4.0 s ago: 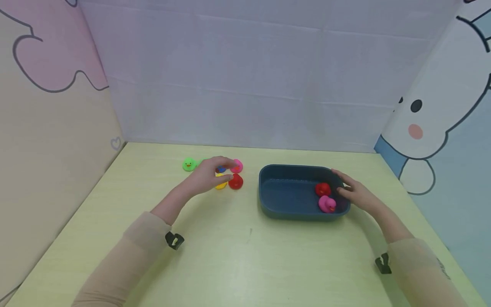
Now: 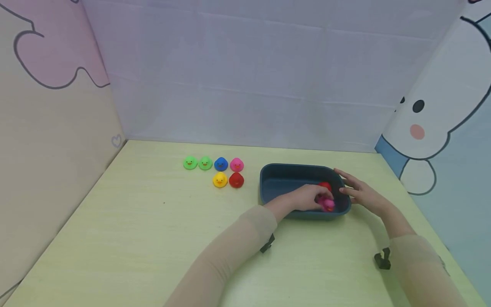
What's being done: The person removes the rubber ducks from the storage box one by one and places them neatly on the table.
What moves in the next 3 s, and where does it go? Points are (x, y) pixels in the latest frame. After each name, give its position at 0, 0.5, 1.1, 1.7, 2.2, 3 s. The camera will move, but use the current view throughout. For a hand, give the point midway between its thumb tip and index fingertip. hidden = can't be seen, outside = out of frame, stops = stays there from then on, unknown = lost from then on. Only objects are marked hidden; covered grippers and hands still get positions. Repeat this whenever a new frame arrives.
pink rubber duck: (328, 205) (324, 204) (322, 203) (316, 198) (312, 194) (295, 182)
left hand: (328, 205) (326, 204) (323, 201) (318, 195) (315, 191) (298, 181)

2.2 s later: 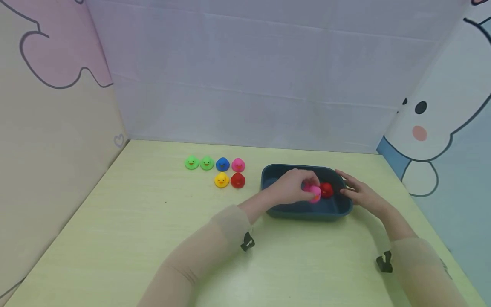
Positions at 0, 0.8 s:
pink rubber duck: (313, 194) (297, 183)
left hand: (316, 191) (300, 182)

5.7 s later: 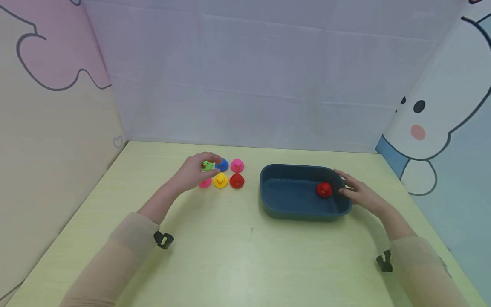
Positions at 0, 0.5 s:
left hand: (220, 167) (242, 161)

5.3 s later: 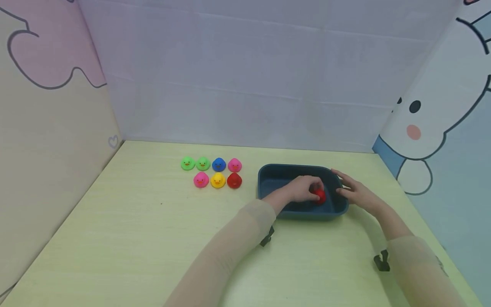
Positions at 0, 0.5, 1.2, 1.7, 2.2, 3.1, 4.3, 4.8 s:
red rubber duck: (319, 196) (320, 193) (313, 187) (305, 184) (296, 180) (261, 167) (200, 165) (188, 171)
left hand: (320, 194) (321, 191) (313, 184) (305, 182) (295, 179) (257, 165) (194, 165) (184, 169)

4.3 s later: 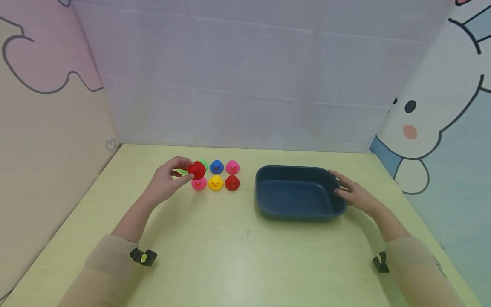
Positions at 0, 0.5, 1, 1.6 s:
red rubber duck: (197, 170) (186, 176) (181, 178) (183, 181)
left hand: (192, 170) (182, 174) (176, 176) (179, 179)

